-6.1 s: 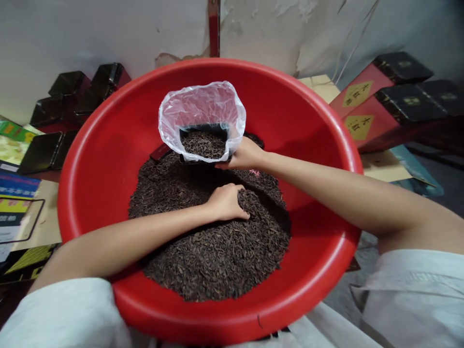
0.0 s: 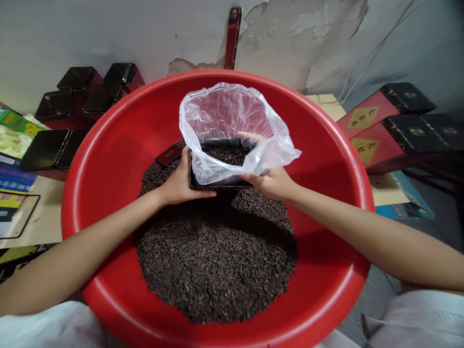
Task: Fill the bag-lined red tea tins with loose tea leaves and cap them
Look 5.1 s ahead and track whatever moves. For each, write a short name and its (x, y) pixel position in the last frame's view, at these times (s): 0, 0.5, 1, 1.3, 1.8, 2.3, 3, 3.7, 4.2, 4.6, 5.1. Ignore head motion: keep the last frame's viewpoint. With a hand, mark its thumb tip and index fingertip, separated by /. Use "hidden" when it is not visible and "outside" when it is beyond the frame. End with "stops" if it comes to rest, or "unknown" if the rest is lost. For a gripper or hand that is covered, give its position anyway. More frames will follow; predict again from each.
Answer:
red tea tin: (221, 180) (222, 182) (224, 186) (217, 184) (217, 184) (221, 184) (229, 178) (226, 171) (222, 165) (228, 163) (226, 167)
black gold-speckled tin lid: (170, 155) (170, 155) (170, 155) (170, 155) (170, 155) (170, 155) (170, 155) (170, 155) (174, 153) (171, 148) (149, 126)
clear plastic liner bag: (232, 130) (217, 147) (228, 156) (212, 151) (218, 156) (222, 158) (229, 157) (221, 153) (223, 140) (231, 136) (225, 145)
left hand: (215, 194)/(205, 151) (215, 174)/(207, 152) (222, 165)/(225, 150) (219, 170)/(211, 141) (223, 165)/(222, 152) (220, 161)/(210, 165) (229, 183)/(233, 154) (229, 169)/(225, 144) (183, 162)/(170, 156) (171, 152)/(167, 152) (128, 133)/(132, 125)
right hand: (231, 170)/(227, 156) (225, 165)/(230, 149) (233, 166)/(229, 158) (232, 167)/(229, 158) (225, 155)/(224, 158) (220, 167)/(221, 168) (227, 145)/(235, 157) (217, 186)/(218, 145) (218, 158)/(224, 132) (246, 132)/(246, 124) (243, 141)/(241, 132)

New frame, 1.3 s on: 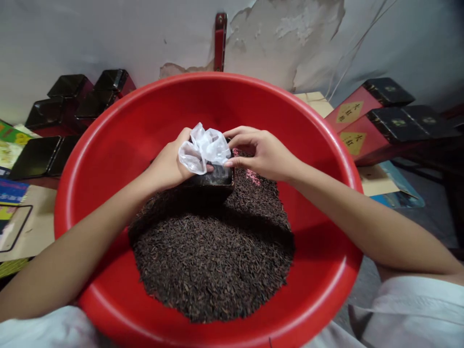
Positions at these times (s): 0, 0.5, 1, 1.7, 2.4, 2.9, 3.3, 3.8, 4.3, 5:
red tea tin: (212, 182) (212, 182) (216, 182) (224, 176) (220, 170) (217, 164) (223, 163) (221, 166) stops
black gold-speckled tin lid: (164, 158) (164, 158) (164, 158) (164, 158) (164, 158) (169, 156) (166, 150) (142, 129) (173, 103) (215, 144)
clear plastic liner bag: (205, 150) (212, 155) (216, 157) (223, 155) (215, 152) (216, 140) (224, 136) (219, 144) (214, 148) hidden
left hand: (213, 168)/(204, 141) (217, 163)/(216, 151) (213, 160)/(205, 164) (224, 181)/(226, 153) (223, 168)/(218, 143) (178, 164)/(165, 159) (166, 155)/(162, 155) (122, 137)/(125, 129) (160, 107)/(146, 113) (207, 161)/(205, 131)
right hand: (225, 164)/(222, 156) (218, 153)/(218, 156) (214, 165)/(215, 166) (220, 145)/(228, 155) (213, 185)/(211, 145) (212, 157)/(217, 132) (239, 131)/(238, 123) (236, 140)/(234, 131) (243, 120)/(225, 134) (230, 136)/(231, 128)

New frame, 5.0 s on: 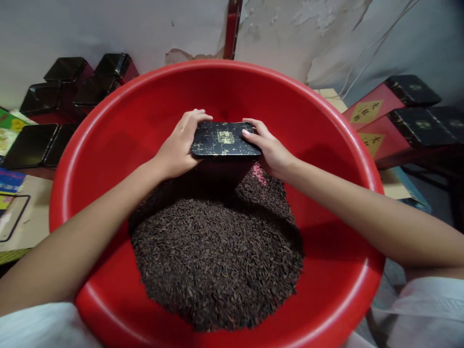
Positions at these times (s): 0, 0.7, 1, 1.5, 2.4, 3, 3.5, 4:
red tea tin: (227, 166) (229, 172) (228, 172) (230, 176) (222, 187) (225, 177) (242, 161) hidden
black gold-speckled tin lid: (226, 138) (228, 144) (229, 144) (230, 147) (223, 164) (224, 150) (265, 119) hidden
left hand: (216, 157)/(214, 124) (221, 174)/(217, 120) (217, 143)/(208, 118) (220, 147)/(215, 132) (212, 123)/(213, 145) (225, 186)/(229, 126) (281, 180)/(327, 105) unknown
right hand: (242, 131)/(242, 122) (244, 137)/(244, 122) (238, 139)/(243, 125) (239, 132)/(239, 136) (228, 148)/(241, 145) (235, 164)/(231, 124) (247, 172)/(260, 105) unknown

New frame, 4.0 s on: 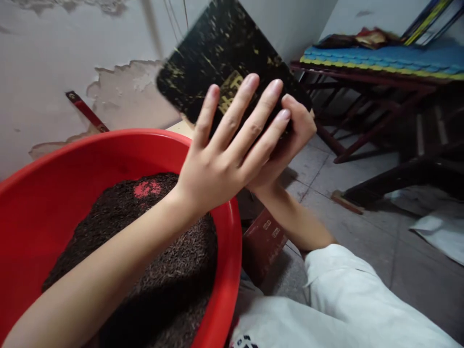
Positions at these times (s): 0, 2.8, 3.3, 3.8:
red tea tin: (236, 111) (215, 129) (217, 127) (219, 124)
black gold-speckled tin lid: (232, 82) (214, 110) (216, 108) (217, 106)
left hand: (269, 158)/(288, 119) (212, 115)/(212, 121) (217, 112)/(214, 123) (209, 106)/(212, 107)

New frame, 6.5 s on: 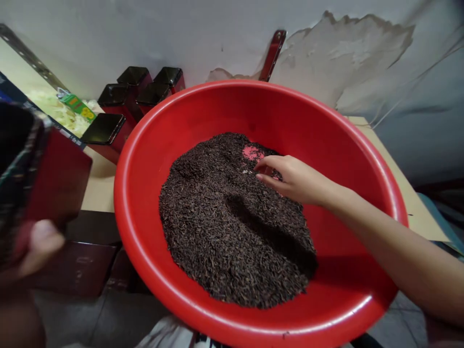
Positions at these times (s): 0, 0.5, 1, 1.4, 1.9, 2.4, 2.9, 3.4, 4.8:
red tea tin: hidden (253, 150) (244, 161) (238, 159) (250, 157) (247, 160) (238, 163) (240, 162) (244, 153)
black tin lid: hidden (259, 148) (245, 160) (230, 167) (253, 157) (201, 149) stops
clear plastic liner bag: hidden hidden hidden hidden (245, 154) (244, 159) (240, 170) (236, 181) (244, 175)
right hand: (256, 175)/(254, 173) (271, 150)/(264, 141) (252, 172)/(263, 145) (247, 179)/(254, 154) (267, 159)/(267, 149) (266, 163)/(268, 152) (249, 184)/(251, 159) (248, 181)/(251, 158) (263, 158)/(256, 151)

